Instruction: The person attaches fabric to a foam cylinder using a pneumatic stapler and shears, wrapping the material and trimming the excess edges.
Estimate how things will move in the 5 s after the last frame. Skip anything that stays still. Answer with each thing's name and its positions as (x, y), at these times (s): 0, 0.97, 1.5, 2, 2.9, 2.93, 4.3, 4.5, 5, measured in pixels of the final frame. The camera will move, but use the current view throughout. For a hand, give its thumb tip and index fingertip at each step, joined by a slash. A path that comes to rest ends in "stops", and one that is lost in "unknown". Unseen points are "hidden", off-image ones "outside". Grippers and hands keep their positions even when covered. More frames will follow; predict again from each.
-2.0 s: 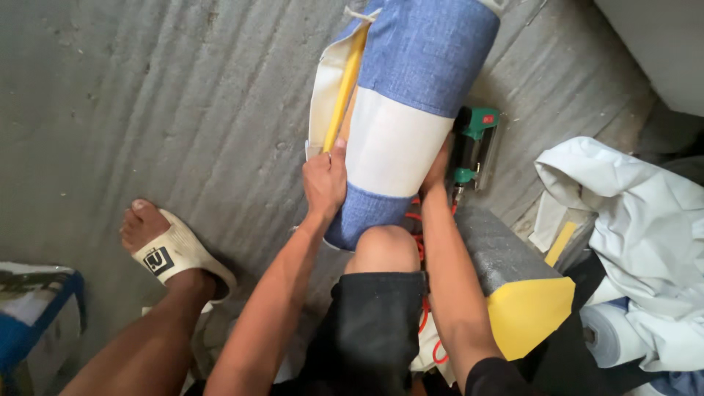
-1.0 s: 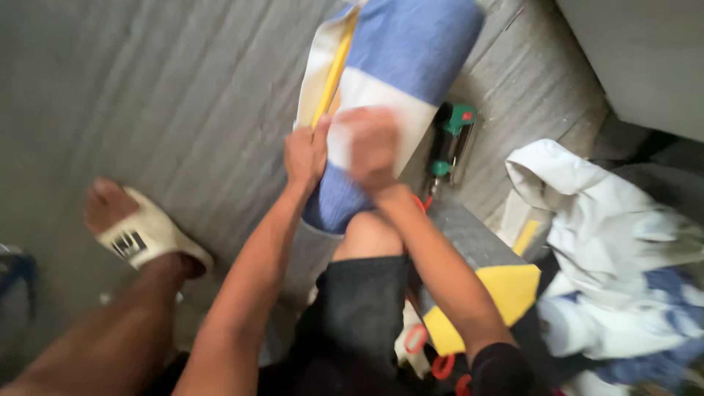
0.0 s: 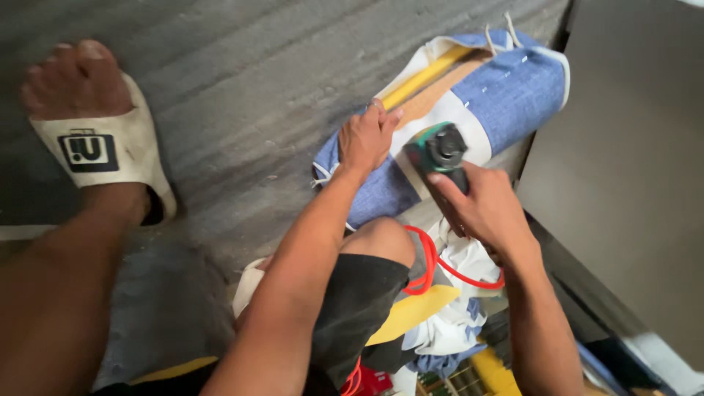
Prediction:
blue and white fabric-covered foam cylinder: (440, 130) (417, 121) (416, 135) (440, 126) (428, 131) (428, 132) (419, 142) (425, 134) (452, 123)
green pneumatic stapler with red hose: (442, 171) (475, 180) (476, 175) (476, 175) (439, 195) (438, 195) (414, 138) (403, 148) (483, 193)
left hand: (399, 112)/(381, 117) (417, 95)/(395, 117) (416, 90)/(387, 116) (416, 87)/(388, 117) (421, 98)/(394, 120) (421, 98)/(396, 120) (423, 103)/(404, 116) (429, 102)/(406, 119) (393, 110)/(381, 119)
right hand: (443, 176)/(456, 196) (469, 186)/(479, 182) (440, 162)/(451, 156) (471, 144)/(497, 131) (431, 190)/(455, 185) (433, 189)/(455, 183) (393, 144)/(431, 159) (385, 158)/(423, 167) (483, 182)/(493, 176)

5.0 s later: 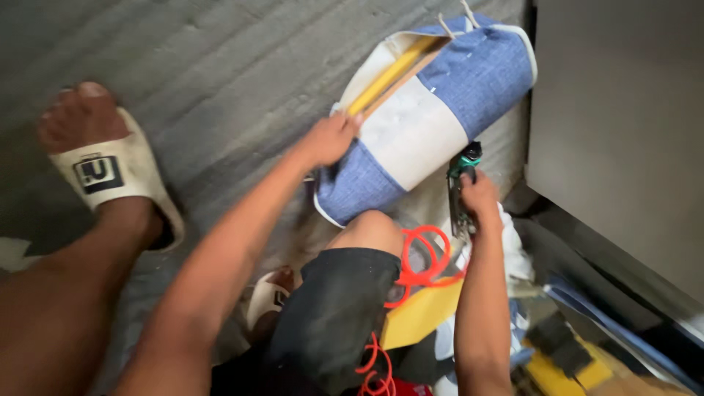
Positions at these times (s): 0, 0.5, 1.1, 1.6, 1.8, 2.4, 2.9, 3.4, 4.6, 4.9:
blue and white fabric-covered foam cylinder: (418, 121) (407, 117) (416, 115) (417, 112) (417, 121) (416, 119) (410, 123) (408, 117) (427, 213) (427, 213)
green pneumatic stapler with red hose: (464, 185) hidden hidden (426, 190) (483, 209) (355, 141) (327, 154) (317, 148) (408, 357) (428, 344)
left hand: (360, 115)/(352, 126) (355, 118)/(345, 144) (357, 117)/(344, 139) (362, 117)/(348, 135) (365, 126)/(349, 142) (358, 133)/(350, 136) (364, 125)/(348, 139) (362, 125)/(336, 137) (280, 255)/(274, 229) (269, 256)/(261, 237)
right hand: (462, 174)/(471, 168) (446, 144)/(431, 131) (450, 148)/(449, 132) (433, 155)/(421, 154) (484, 197)/(477, 211) (351, 147)/(384, 176) (324, 161)/(355, 186) (313, 157)/(341, 184) (396, 341)/(426, 348) (414, 329)/(445, 338)

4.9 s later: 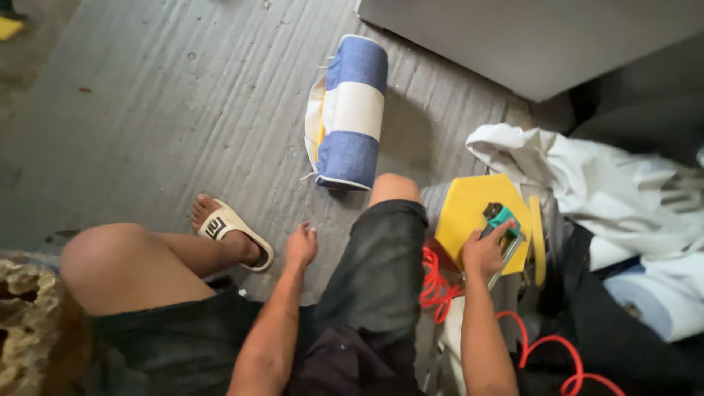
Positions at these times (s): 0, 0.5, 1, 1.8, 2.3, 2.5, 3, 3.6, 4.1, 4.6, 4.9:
blue and white fabric-covered foam cylinder: (352, 112) (367, 107) (348, 103) (281, 100) (288, 109) (294, 106) (283, 134) (267, 149) (318, 156) (315, 153) (317, 144)
green pneumatic stapler with red hose: (498, 235) (496, 241) (496, 240) (477, 195) stops
left hand: (313, 229)/(307, 223) (343, 187)/(332, 162) (346, 175)/(311, 132) (266, 163)/(271, 165) (280, 117)/(260, 106) (287, 74)/(263, 60) (241, 46)/(250, 65) (198, 78)/(209, 91) (261, 198)/(273, 205) (288, 159)/(288, 163) (312, 146)/(306, 151)
right hand: (478, 232)/(516, 222) (451, 253)/(470, 241) (473, 258)/(480, 252) (316, 139)/(323, 124) (302, 138)/(318, 120) (304, 133)/(321, 117) (339, 183)/(333, 189) (335, 174)/(332, 176) (346, 134)/(359, 133) (342, 144)/(348, 142) (332, 126)/(343, 115)

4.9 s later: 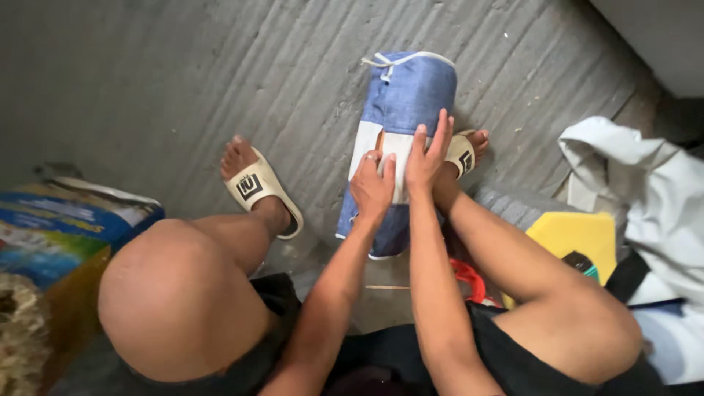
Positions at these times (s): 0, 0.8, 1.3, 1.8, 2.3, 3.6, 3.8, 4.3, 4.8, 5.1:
blue and white fabric-covered foam cylinder: (396, 152) (396, 145) (401, 148) (399, 138) (400, 130) (422, 112) (426, 117) (421, 125) (414, 128) (412, 138)
left hand: (388, 158)/(378, 157) (386, 141)/(380, 129) (386, 133)/(380, 129) (382, 123)/(378, 122) (379, 122)/(378, 123) (387, 62)/(384, 96) (390, 62)/(388, 92) (391, 61)/(387, 92) (383, 67)/(382, 91) (382, 63)/(381, 94)
right hand: (424, 131)/(445, 115) (400, 128)/(443, 109) (395, 124)/(440, 103) (395, 115)/(440, 90) (400, 125)/(444, 90) (406, 104)/(472, 75) (400, 78)/(459, 41) (469, 81)/(463, 74) (390, 88)/(404, 56) (456, 113)/(433, 122)

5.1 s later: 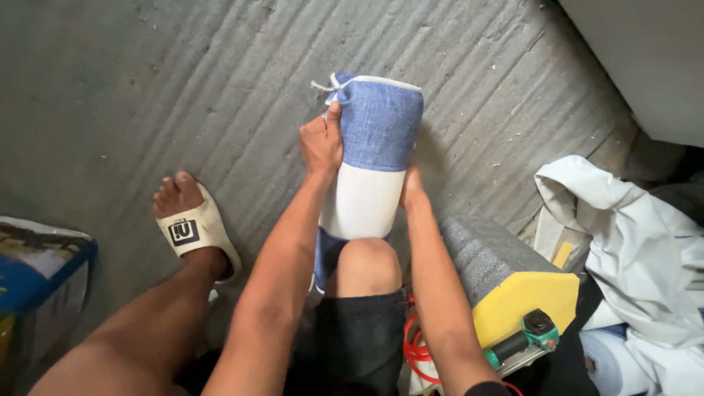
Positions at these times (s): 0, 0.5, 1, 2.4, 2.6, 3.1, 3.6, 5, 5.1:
blue and white fabric-covered foam cylinder: (366, 176) (370, 173) (373, 178) (363, 175) (358, 176) (361, 178) (356, 166) (363, 170) (364, 169)
green pneumatic stapler with red hose: (524, 343) (524, 343) (524, 343) (448, 238) (368, 160) (341, 162) (493, 176) hidden hidden
left hand: (334, 104)/(333, 131) (340, 104)/(340, 131) (344, 105)/(342, 130) (363, 105)/(359, 127) (361, 102)/(359, 126) (365, 99)/(361, 123) (347, 163)/(326, 135) (356, 87)/(363, 96) (353, 82)/(357, 96)
right hand: (415, 146)/(391, 148) (378, 128)/(396, 93) (470, 285)/(504, 275) (429, 247)/(442, 243) (359, 181)/(387, 171) (345, 180)/(363, 164) (479, 175)/(497, 168) (396, 143)/(417, 109) (396, 142)/(417, 109)

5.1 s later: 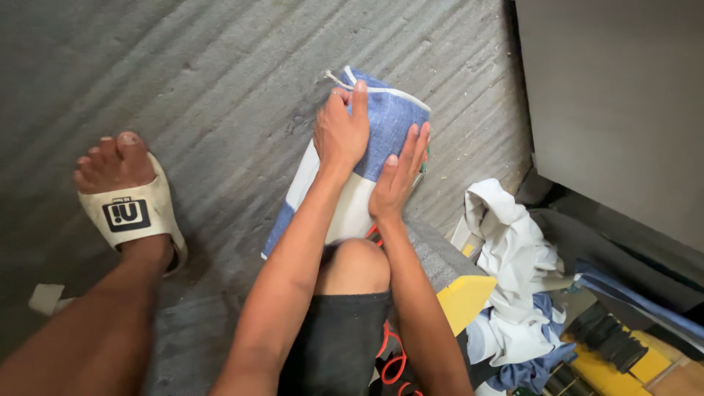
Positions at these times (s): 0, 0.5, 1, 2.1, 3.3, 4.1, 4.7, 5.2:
blue and white fabric-covered foam cylinder: (354, 176) (366, 175) (370, 177) (373, 181) (365, 188) (362, 184) (366, 181) (369, 170)
green pneumatic stapler with red hose: hidden (405, 198) (405, 198) (405, 198) (405, 132) (383, 139) (463, 150) (450, 159)
left hand: (358, 87)/(352, 99) (359, 86)/(352, 111) (351, 79)/(341, 111) (369, 95)/(358, 119) (382, 95)/(374, 109) (395, 91)/(386, 99) (389, 79)/(379, 96) (392, 74)/(380, 91)
right hand: (394, 156)/(416, 127) (442, 118)/(431, 95) (424, 111)/(439, 80) (417, 153)/(436, 125) (412, 152)/(433, 136) (398, 163)/(424, 152) (462, 166)/(474, 173) (438, 166)/(461, 138)

